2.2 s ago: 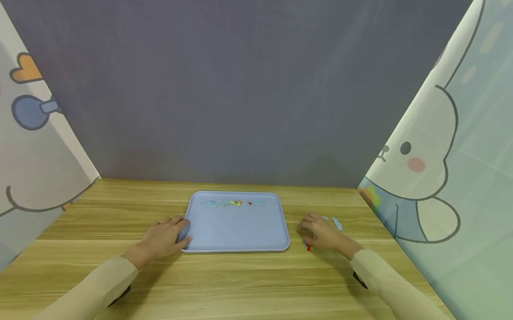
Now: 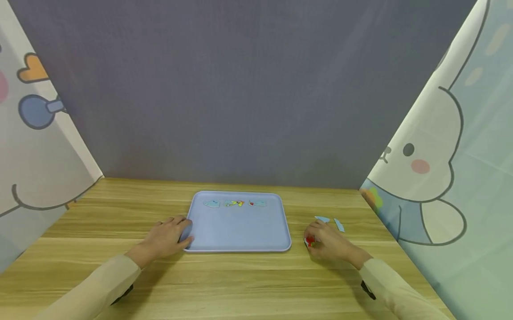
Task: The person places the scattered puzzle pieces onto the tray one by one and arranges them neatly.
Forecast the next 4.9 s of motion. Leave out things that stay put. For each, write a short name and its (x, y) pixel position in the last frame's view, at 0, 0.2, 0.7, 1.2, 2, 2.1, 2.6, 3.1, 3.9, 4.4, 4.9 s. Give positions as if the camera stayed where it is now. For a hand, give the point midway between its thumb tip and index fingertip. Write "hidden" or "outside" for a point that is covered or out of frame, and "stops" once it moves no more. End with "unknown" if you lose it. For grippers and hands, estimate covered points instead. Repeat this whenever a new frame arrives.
red and yellow puzzle piece: (309, 241) (307, 239) (294, 233) (278, 230) (254, 223) (251, 222) (238, 219) (223, 219) (210, 217) stops
right hand: (309, 250) (306, 247) (291, 241) (274, 238) (250, 231) (247, 230) (232, 226) (217, 227) (203, 224) stops

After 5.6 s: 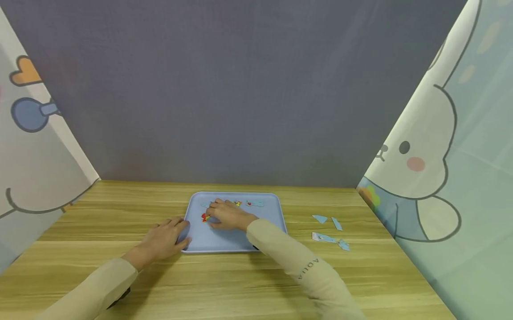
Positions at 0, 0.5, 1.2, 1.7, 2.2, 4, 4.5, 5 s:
right hand: (204, 226) (215, 228) (242, 230) (262, 232) (280, 233) (323, 244) stops

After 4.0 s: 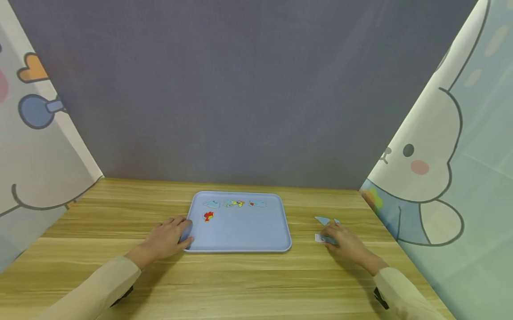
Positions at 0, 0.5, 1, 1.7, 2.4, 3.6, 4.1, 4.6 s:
long blue puzzle piece with white end: (325, 239) (325, 239) (325, 239) (323, 237) (307, 230) (273, 224) (259, 219) (250, 211)
right hand: (325, 246) (326, 245) (327, 245) (325, 243) (308, 235) (272, 228) (258, 223) (249, 215)

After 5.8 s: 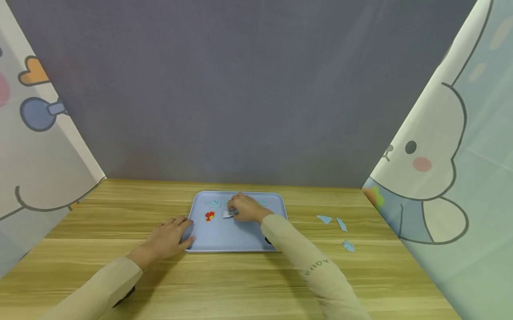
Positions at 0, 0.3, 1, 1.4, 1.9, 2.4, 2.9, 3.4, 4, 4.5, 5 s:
right hand: (229, 217) (228, 219) (231, 218) (238, 216) (254, 217) (273, 218) (291, 218) (305, 219) (319, 221) (326, 224) (328, 225)

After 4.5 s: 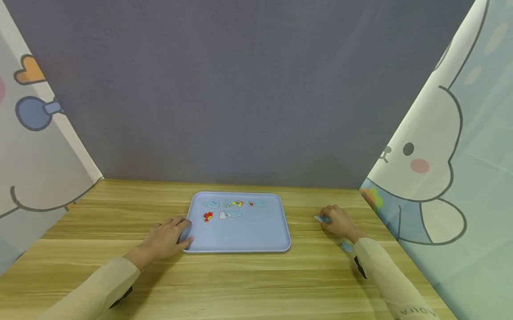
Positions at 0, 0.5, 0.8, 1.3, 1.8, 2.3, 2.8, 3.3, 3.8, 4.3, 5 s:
triangular light blue puzzle piece: (322, 220) (322, 220) (322, 220) (322, 220) (321, 219) (316, 217) (306, 215) (296, 214) (282, 216) (269, 218) (260, 215)
right hand: (323, 225) (325, 226) (325, 226) (324, 226) (324, 225) (318, 223) (308, 221) (296, 219) (283, 220) (268, 223) (258, 220)

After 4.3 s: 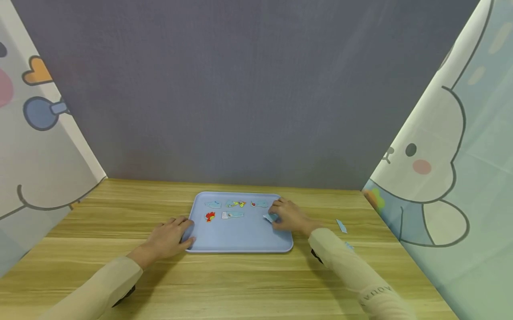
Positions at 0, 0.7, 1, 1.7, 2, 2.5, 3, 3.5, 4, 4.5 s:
triangular light blue puzzle piece: (271, 218) (262, 215) stops
right hand: (270, 223) (260, 220) (257, 220) (257, 220) (260, 219) (272, 218) (289, 219) (308, 224) (322, 226) (334, 227)

